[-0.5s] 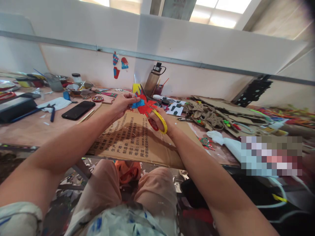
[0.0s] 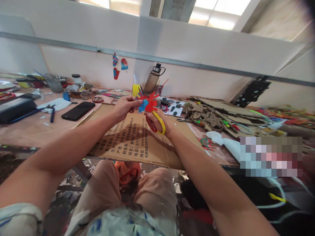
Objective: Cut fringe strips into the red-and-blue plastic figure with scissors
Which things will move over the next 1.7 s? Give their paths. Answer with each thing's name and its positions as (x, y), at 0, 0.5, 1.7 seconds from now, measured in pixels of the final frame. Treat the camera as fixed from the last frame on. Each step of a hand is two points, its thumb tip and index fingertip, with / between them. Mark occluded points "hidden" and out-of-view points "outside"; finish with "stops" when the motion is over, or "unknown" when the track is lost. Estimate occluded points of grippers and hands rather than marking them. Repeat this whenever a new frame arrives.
red-and-blue plastic figure: (148, 103) (149, 102) (142, 101)
left hand: (144, 101)/(136, 103) (144, 102)/(136, 104) (137, 98)/(131, 96)

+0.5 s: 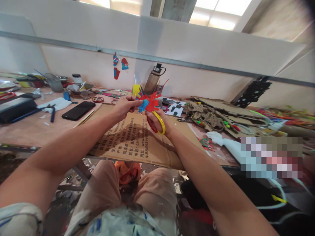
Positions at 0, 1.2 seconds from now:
red-and-blue plastic figure: (149, 102) (142, 101)
left hand: (145, 102)/(137, 104) (137, 98)/(131, 96)

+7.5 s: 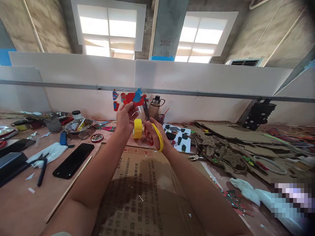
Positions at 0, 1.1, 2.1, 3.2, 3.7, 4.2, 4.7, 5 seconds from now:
red-and-blue plastic figure: (132, 99) (150, 109) (149, 111) (153, 107) (154, 107) (131, 97) (142, 100) (147, 103)
scissors with yellow and red handles: hidden (162, 117) (162, 118) (176, 112) (179, 112) (152, 119) (171, 114) (172, 114)
left hand: (134, 101)/(131, 104) (153, 114)/(149, 112) (156, 115)/(149, 117) (150, 110)/(145, 110) (158, 113)/(155, 115) (140, 99)/(137, 103) (150, 105)/(147, 109) (154, 108)/(150, 111)

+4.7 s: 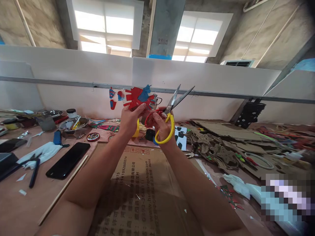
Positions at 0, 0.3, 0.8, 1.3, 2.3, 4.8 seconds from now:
red-and-blue plastic figure: (139, 98) (145, 101) (135, 97) (131, 96) (133, 96) (152, 112)
scissors with yellow and red handles: (168, 112) (170, 113) (164, 112) (159, 114) (148, 117) hidden
left hand: (147, 103)/(144, 107) (152, 106)/(148, 109) (143, 100)/(139, 104) (139, 99)/(135, 102) (141, 100)/(137, 102) (156, 118)/(152, 120)

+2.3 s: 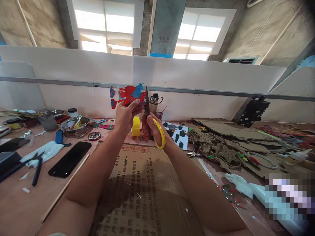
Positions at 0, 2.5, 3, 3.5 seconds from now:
red-and-blue plastic figure: (133, 95) (152, 111) (152, 110) (143, 95)
scissors with yellow and red handles: (149, 116) hidden (163, 113) hidden
left hand: (142, 99)/(137, 101) (157, 117)/(152, 119) (156, 118)/(152, 121) (138, 99)/(134, 101)

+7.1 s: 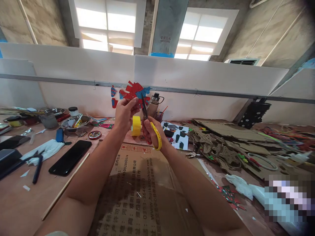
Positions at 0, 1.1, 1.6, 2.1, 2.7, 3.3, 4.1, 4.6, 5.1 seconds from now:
red-and-blue plastic figure: (135, 93) (139, 96) (145, 100) (145, 100) (138, 108) (143, 115) (143, 116) (147, 117) (156, 117)
scissors with yellow and red handles: (147, 119) (150, 118) (156, 116) (157, 116) (150, 119) (153, 120) (154, 120) (154, 121) (155, 125)
left hand: (140, 97)/(135, 101) (137, 95)/(133, 98) (143, 101)/(139, 102) (143, 101)/(138, 102) (139, 102)/(134, 97) (144, 106)/(140, 107) (145, 108)/(141, 109) (145, 110)/(142, 109) (150, 111)/(147, 110)
right hand: (145, 119)/(145, 125) (148, 118)/(146, 123) (154, 115)/(151, 122) (154, 115)/(152, 122) (144, 120)/(146, 123) (147, 124)/(148, 124) (148, 124)/(148, 124) (148, 122)/(147, 122) (146, 121)/(150, 126)

